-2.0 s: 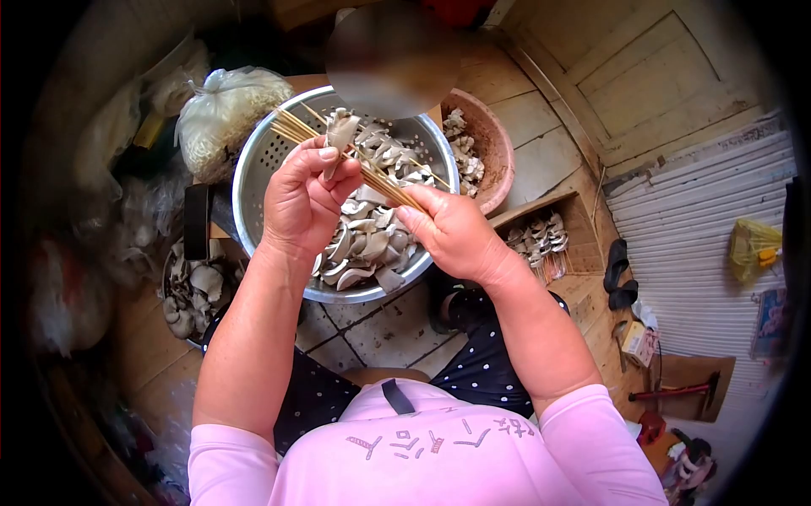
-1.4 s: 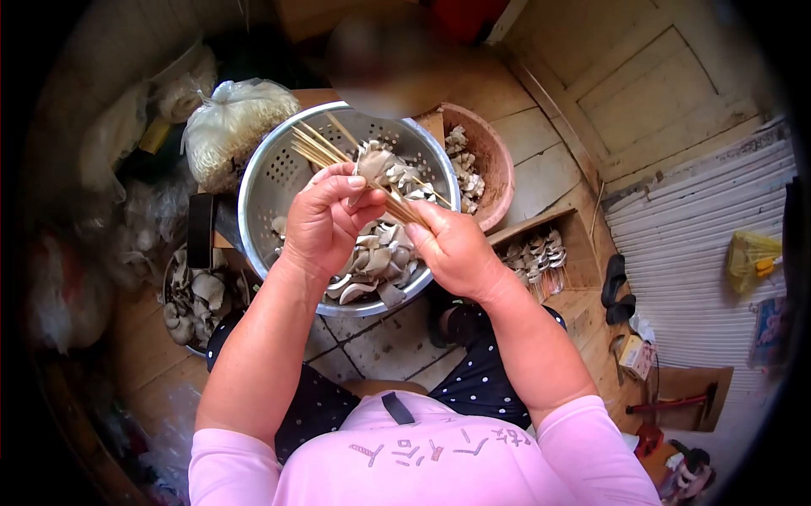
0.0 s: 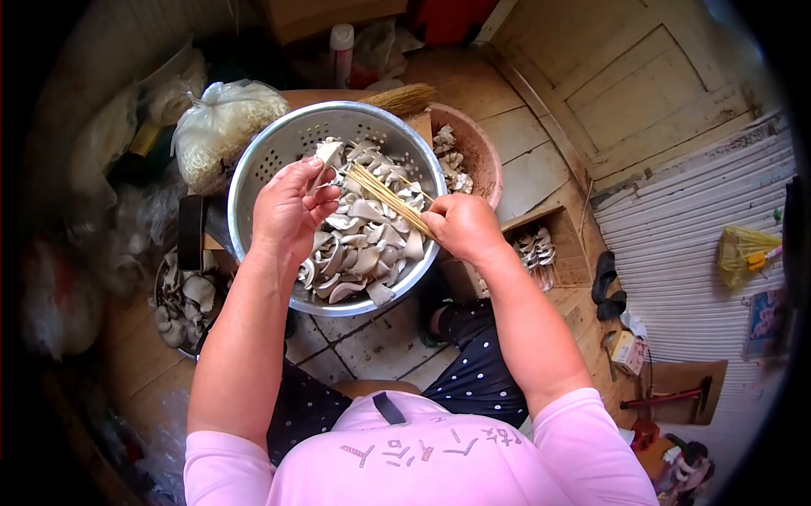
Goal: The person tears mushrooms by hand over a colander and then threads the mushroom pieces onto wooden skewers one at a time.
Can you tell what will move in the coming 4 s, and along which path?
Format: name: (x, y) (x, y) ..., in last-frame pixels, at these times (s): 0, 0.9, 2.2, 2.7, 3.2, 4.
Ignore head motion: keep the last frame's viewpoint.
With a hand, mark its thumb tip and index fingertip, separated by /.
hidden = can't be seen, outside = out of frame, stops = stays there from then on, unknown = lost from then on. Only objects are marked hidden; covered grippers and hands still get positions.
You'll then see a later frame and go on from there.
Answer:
single wooden skewer: hidden (358, 192) (345, 189) (366, 173) (360, 181) (352, 187)
gray oyster mushroom piece: (327, 156) (296, 143) (382, 197) (397, 186) (394, 198) (390, 204)
gray oyster mushroom piece: hidden hidden hidden hidden (314, 162) (286, 138)
left hand: (314, 163)/(319, 163) (282, 151)/(291, 154) (372, 196)/(371, 207) (375, 262)/(363, 252) (310, 162)/(310, 152) (271, 143)/(276, 138)
right hand: (430, 220)/(434, 219) (427, 229)/(423, 228) (407, 228)/(410, 230) (418, 211)/(418, 213) (419, 222)/(420, 225) (417, 229)/(416, 229)

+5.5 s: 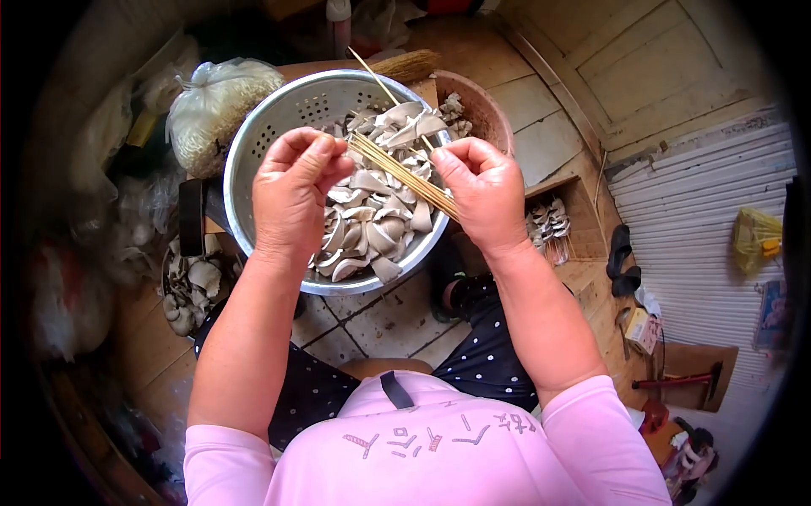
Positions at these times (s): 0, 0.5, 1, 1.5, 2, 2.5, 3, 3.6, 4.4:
single wooden skewer: (393, 99) (371, 112) (359, 137) (336, 155) (341, 159) (342, 157) (359, 124) (356, 135) (351, 139)
gray oyster mushroom piece: (422, 128) (409, 139) (398, 156) (382, 172) (385, 174) (388, 171) (401, 146) (398, 155) (394, 158)
gray oyster mushroom piece: (402, 115) (386, 126) (373, 146) (358, 164) (362, 165) (364, 162) (379, 138) (375, 148) (373, 149)
small pale mushroom piece: hidden hidden hidden (272, 115) (278, 115) (307, 129) (363, 121) (360, 130) (355, 134)
left hand: (323, 139)/(322, 137) (333, 194)/(335, 181) (335, 179)/(333, 179) (257, 121)/(270, 120) (262, 120)/(274, 115) (293, 133)/(304, 135) (310, 134)/(320, 132) (369, 194)/(362, 183) (335, 164)/(342, 152)
right hand: (436, 156)/(434, 161) (426, 169)/(426, 172) (424, 186)/(424, 185) (413, 201)/(412, 202) (416, 201)/(417, 207) (418, 204)/(420, 200) (425, 178)/(424, 179) (421, 187)/(421, 186) (419, 191)/(422, 191)

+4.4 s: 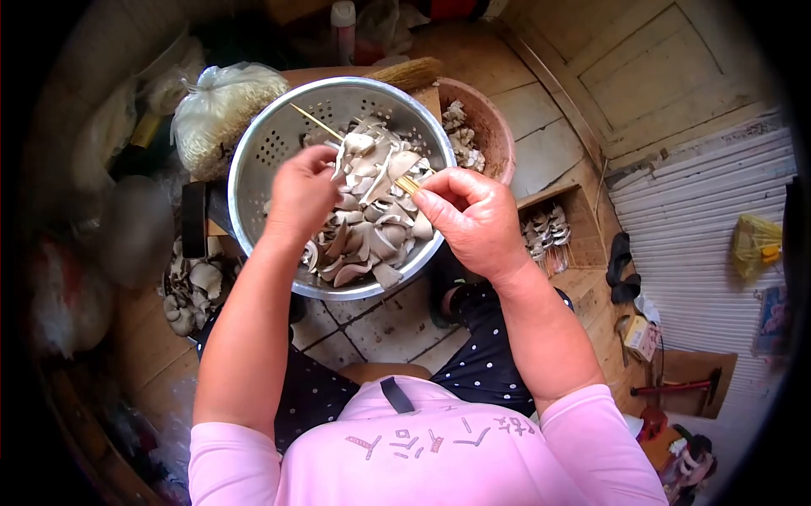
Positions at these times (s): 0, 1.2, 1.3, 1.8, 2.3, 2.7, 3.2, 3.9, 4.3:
single wooden skewer: (355, 148) (338, 170) (339, 170) (346, 171) (346, 155) (367, 134) (371, 135) (344, 162) (342, 168)
gray oyster mushroom piece: (397, 167) (383, 183) (384, 183) (390, 181) (389, 173) (408, 158) (412, 157) (386, 177) (387, 181)
gray oyster mushroom piece: (376, 158) (360, 177) (362, 176) (369, 173) (368, 164) (388, 145) (393, 143) (365, 167) (366, 173)
small pale mushroom piece: (359, 143) (341, 164) (343, 164) (349, 163) (351, 153) (373, 132) (376, 130) (348, 157) (347, 164)
curved gray mushroom piece: hidden (266, 122) (266, 123) (290, 129) (330, 148) (354, 125) (356, 122) (328, 149) (328, 157)
left hand: (338, 171)/(345, 159) (253, 131)/(252, 119) (253, 131)/(252, 119) (278, 135)/(274, 123) (312, 145)/(314, 132) (354, 177)/(354, 168) (346, 191)/(356, 167) (265, 127)/(271, 114) (260, 123)/(251, 120)
right hand: (421, 200)/(423, 200) (414, 213)/(413, 214) unknown

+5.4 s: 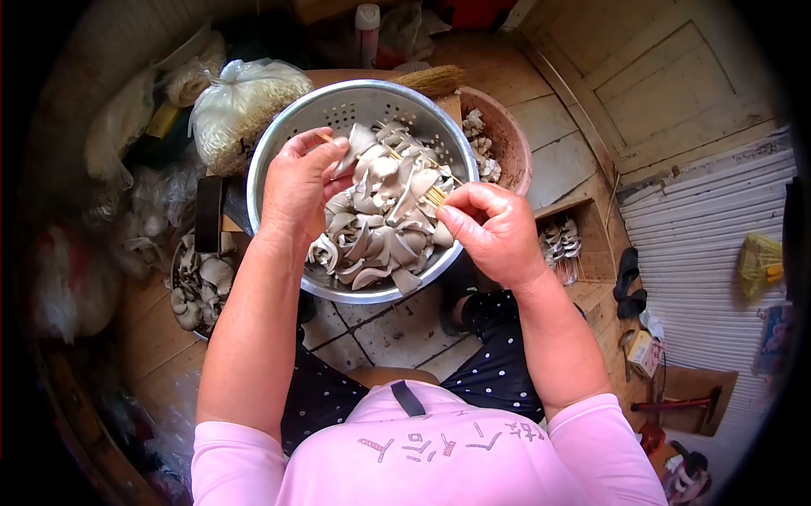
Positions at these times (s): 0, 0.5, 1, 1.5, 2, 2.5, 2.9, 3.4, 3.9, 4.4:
single wooden skewer: (379, 173) (394, 152) (401, 151) (378, 160) (376, 168) (380, 172) (385, 178) (382, 174) (379, 173) (419, 139)
gray oyster mushroom piece: (419, 185) (435, 173) (441, 172) (419, 179) (417, 184) (421, 186) (426, 189) (421, 190) (414, 189) (447, 156)
gray oyster mushroom piece: (402, 177) (417, 161) (423, 158) (398, 168) (399, 174) (403, 176) (408, 176) (405, 177) (398, 177) hidden
small pale mushroom piece: (384, 167) (401, 151) (407, 146) (382, 157) (381, 164) (386, 168) (389, 170) (387, 172) (381, 168) (420, 134)
curved gray mushroom piece: (369, 159) (387, 140) (392, 136) (368, 147) (366, 155) (370, 158) (376, 156) (374, 157) (369, 155) (407, 127)
triangular gray mushroom piece: (355, 143) (374, 125) (380, 120) (354, 131) (352, 139) (357, 141) (361, 143) (360, 143) (355, 138) (394, 117)
ragged pale mushroom piece: hidden hidden hidden (314, 124) (307, 114) (319, 112) (336, 128) (341, 127) (338, 123) (379, 108)
left hand: (343, 137)/(334, 131) (375, 185)/(373, 173) (361, 164)/(355, 160) (301, 113)/(314, 116) (292, 119)/(303, 118) (305, 117)/(313, 117) (326, 133)/(328, 136) (338, 135)/(338, 137) (333, 128)/(327, 126) (334, 127)/(338, 131)
right hand: (447, 215)/(449, 213) (455, 206)/(456, 204) (463, 205)/(462, 204) (441, 210)/(443, 210) (443, 216)/(443, 215) (446, 219)/(448, 218) (452, 219)/(457, 216) (444, 221)/(447, 218) (437, 226)/(439, 218) (468, 186)/(469, 183)

